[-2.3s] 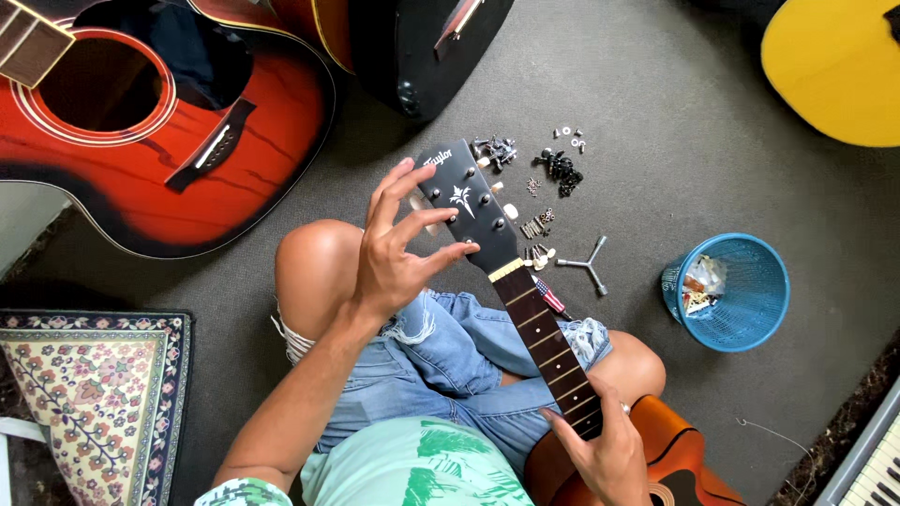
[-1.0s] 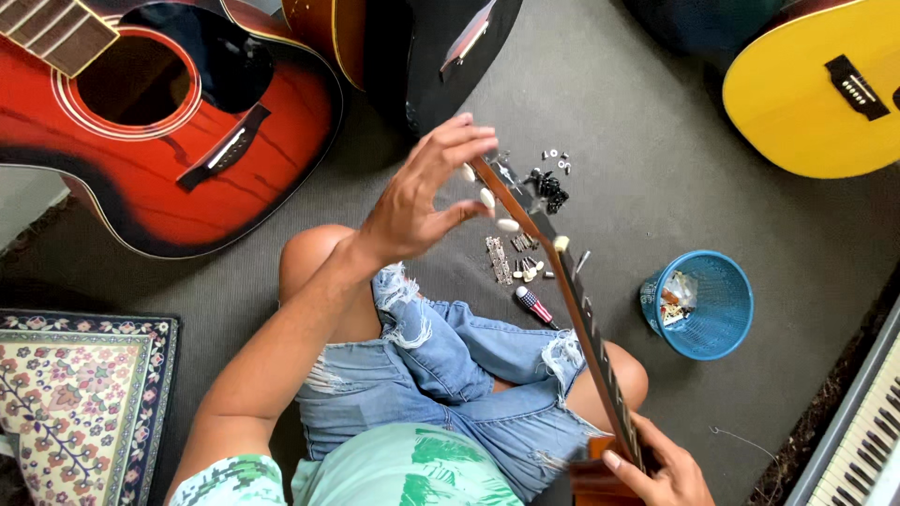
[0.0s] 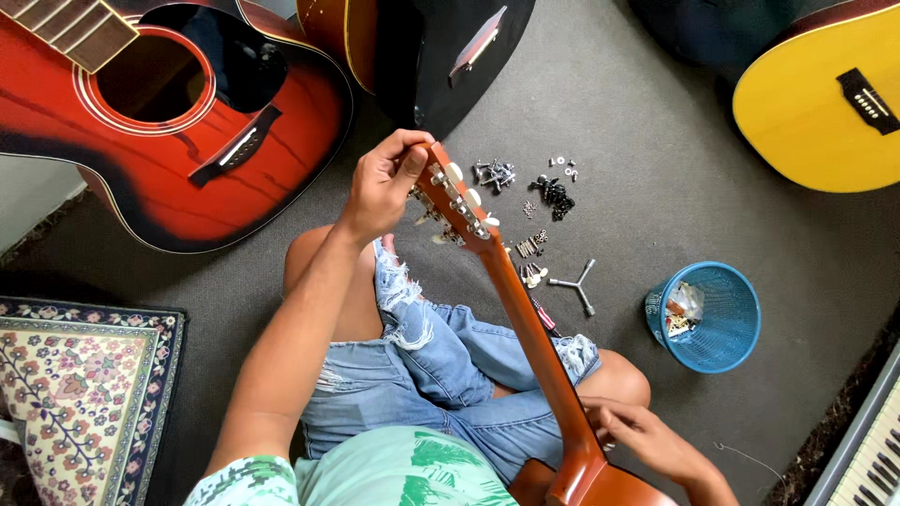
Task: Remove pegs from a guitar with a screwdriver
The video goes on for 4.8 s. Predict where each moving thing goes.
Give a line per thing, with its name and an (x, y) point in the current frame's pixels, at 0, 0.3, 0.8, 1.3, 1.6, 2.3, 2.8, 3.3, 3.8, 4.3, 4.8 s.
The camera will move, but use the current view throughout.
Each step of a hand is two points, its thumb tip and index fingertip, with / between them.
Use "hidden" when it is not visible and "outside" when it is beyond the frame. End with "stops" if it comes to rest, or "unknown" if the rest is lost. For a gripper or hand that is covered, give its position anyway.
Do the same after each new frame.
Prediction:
left hand: (424, 150)/(434, 148) (397, 145)/(408, 143) (388, 119)/(392, 126) (398, 123)/(399, 133) (396, 131)/(396, 119) (405, 129)/(408, 115) (427, 158)/(420, 172) (436, 167)/(427, 176) (431, 165)/(429, 179) (426, 163)/(430, 180) (436, 185)/(431, 208)
right hand: (601, 416)/(575, 407) (674, 412)/(624, 438) (681, 369)/(637, 372) (652, 366)/(626, 362) (651, 358)/(624, 365) (651, 363)/(621, 374) (650, 374)/(625, 376) stops

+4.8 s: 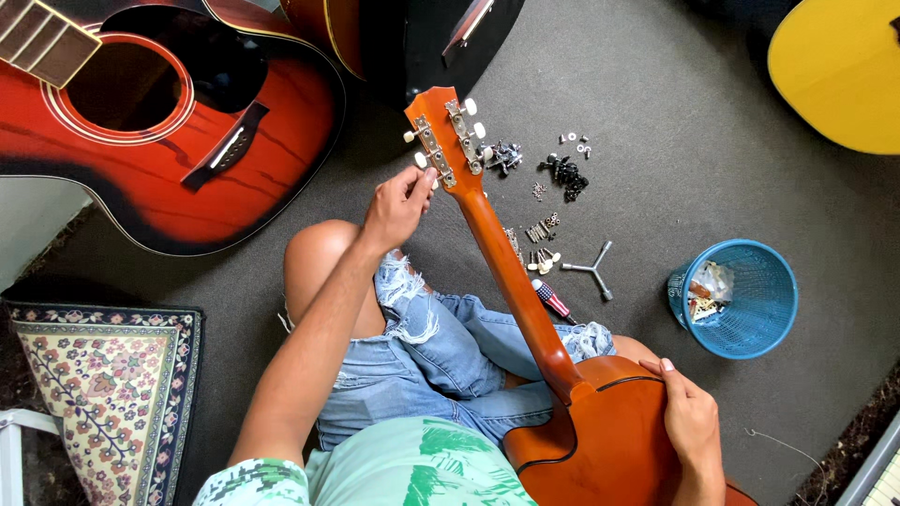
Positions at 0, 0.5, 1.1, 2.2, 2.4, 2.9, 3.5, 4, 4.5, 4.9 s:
left hand: (433, 174)/(430, 199) (436, 177)/(437, 194) (432, 167)/(433, 183) (405, 130)/(422, 160) (407, 132)/(421, 162) (406, 133)/(423, 156) (453, 81)/(454, 76) (483, 111)/(470, 118) (501, 163)/(489, 150) (485, 155)/(485, 157)

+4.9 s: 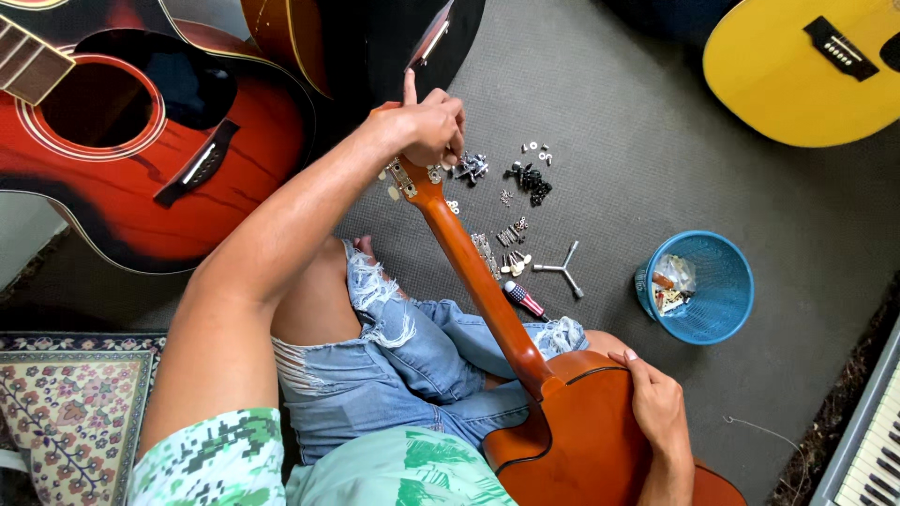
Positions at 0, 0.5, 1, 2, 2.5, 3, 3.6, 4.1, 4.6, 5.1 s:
orange acoustic guitar: (534, 375) (537, 373) (536, 373) (538, 373) (539, 375) (541, 374) (516, 359) (512, 373) (515, 389) (521, 395)
left hand: (451, 162)/(451, 164) (456, 136)/(439, 139) (450, 145)/(432, 142) (445, 118)/(437, 122) (446, 112)/(432, 130) (382, 89)/(418, 88) (393, 99)/(418, 107) (404, 109)/(426, 124) (423, 147)/(425, 136) (438, 173)/(421, 151)
right hand: (632, 353)/(611, 357) (635, 355)/(614, 358) (634, 353)/(613, 357) (636, 353)/(614, 357) (636, 353)/(614, 357) (643, 358)/(621, 361) (634, 368)/(610, 371) (634, 390)/(611, 388) (629, 390)/(606, 394) (629, 389)/(608, 395)

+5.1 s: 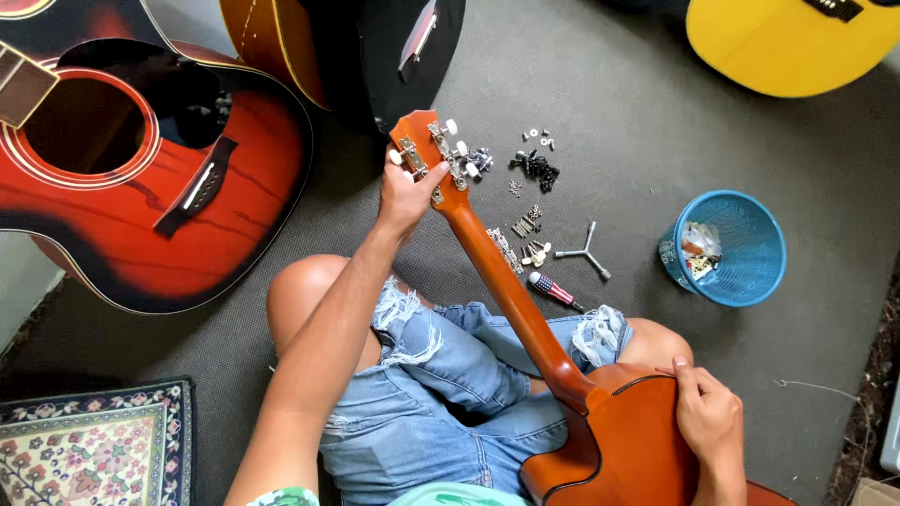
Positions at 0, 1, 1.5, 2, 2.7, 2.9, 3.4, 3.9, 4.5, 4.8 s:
left hand: (445, 165)/(423, 145) (455, 164)/(428, 138) (451, 159)/(425, 139) (455, 153)/(434, 137) (465, 185)/(453, 177) (466, 180)/(455, 179) (467, 182)/(471, 181) (461, 182)/(470, 178) (466, 177)/(472, 176) (414, 140)/(383, 113)

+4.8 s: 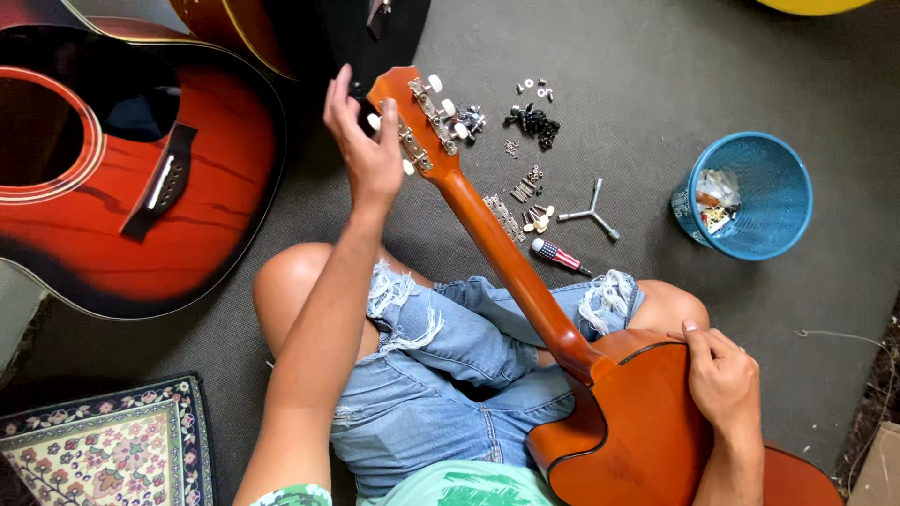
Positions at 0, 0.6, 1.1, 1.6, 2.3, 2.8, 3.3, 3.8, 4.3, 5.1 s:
left hand: (389, 105)/(352, 76) (380, 105)/(386, 97) (368, 103)/(371, 97) (373, 106)/(363, 107) (374, 108)/(360, 106) (375, 109)/(362, 107) (381, 115)/(360, 109) (381, 103)/(364, 106) (379, 92)/(370, 101) (388, 93)/(379, 98)
right hand: (690, 326)/(667, 338) (697, 336)/(676, 347) (694, 336)/(671, 345) (682, 324)/(658, 337) (672, 332)/(717, 293) (656, 333)/(696, 285) (655, 334)/(648, 327) (580, 300)/(575, 285) (577, 202)/(578, 195) (580, 212)/(589, 190)

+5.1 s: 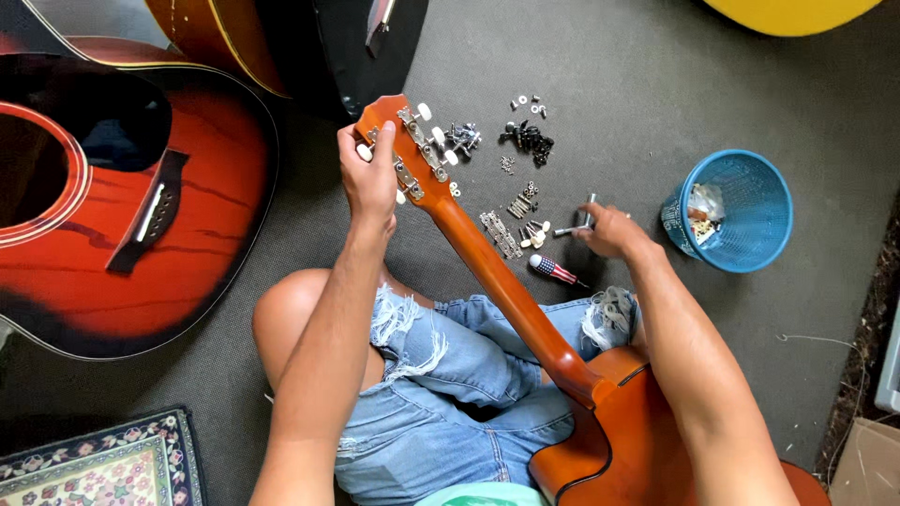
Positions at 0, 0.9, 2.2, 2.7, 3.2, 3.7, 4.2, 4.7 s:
orange acoustic guitar: (577, 378) (585, 386) (573, 402) (579, 403) stops
Y-shaped metal socket wrench: (585, 225) (581, 245) (557, 320) (562, 315) (573, 307) stops
left hand: (389, 123)/(378, 127) (364, 123)/(377, 135) (343, 123)/(355, 140) (425, 157)/(401, 134) (435, 160)/(408, 133) (435, 160)/(409, 131) (425, 159)/(402, 133) (428, 153)/(406, 134)
right hand: (574, 232)/(581, 210) (578, 249)/(574, 240) (533, 338)/(538, 318) (541, 330)/(541, 313) (550, 318)/(547, 303) stops

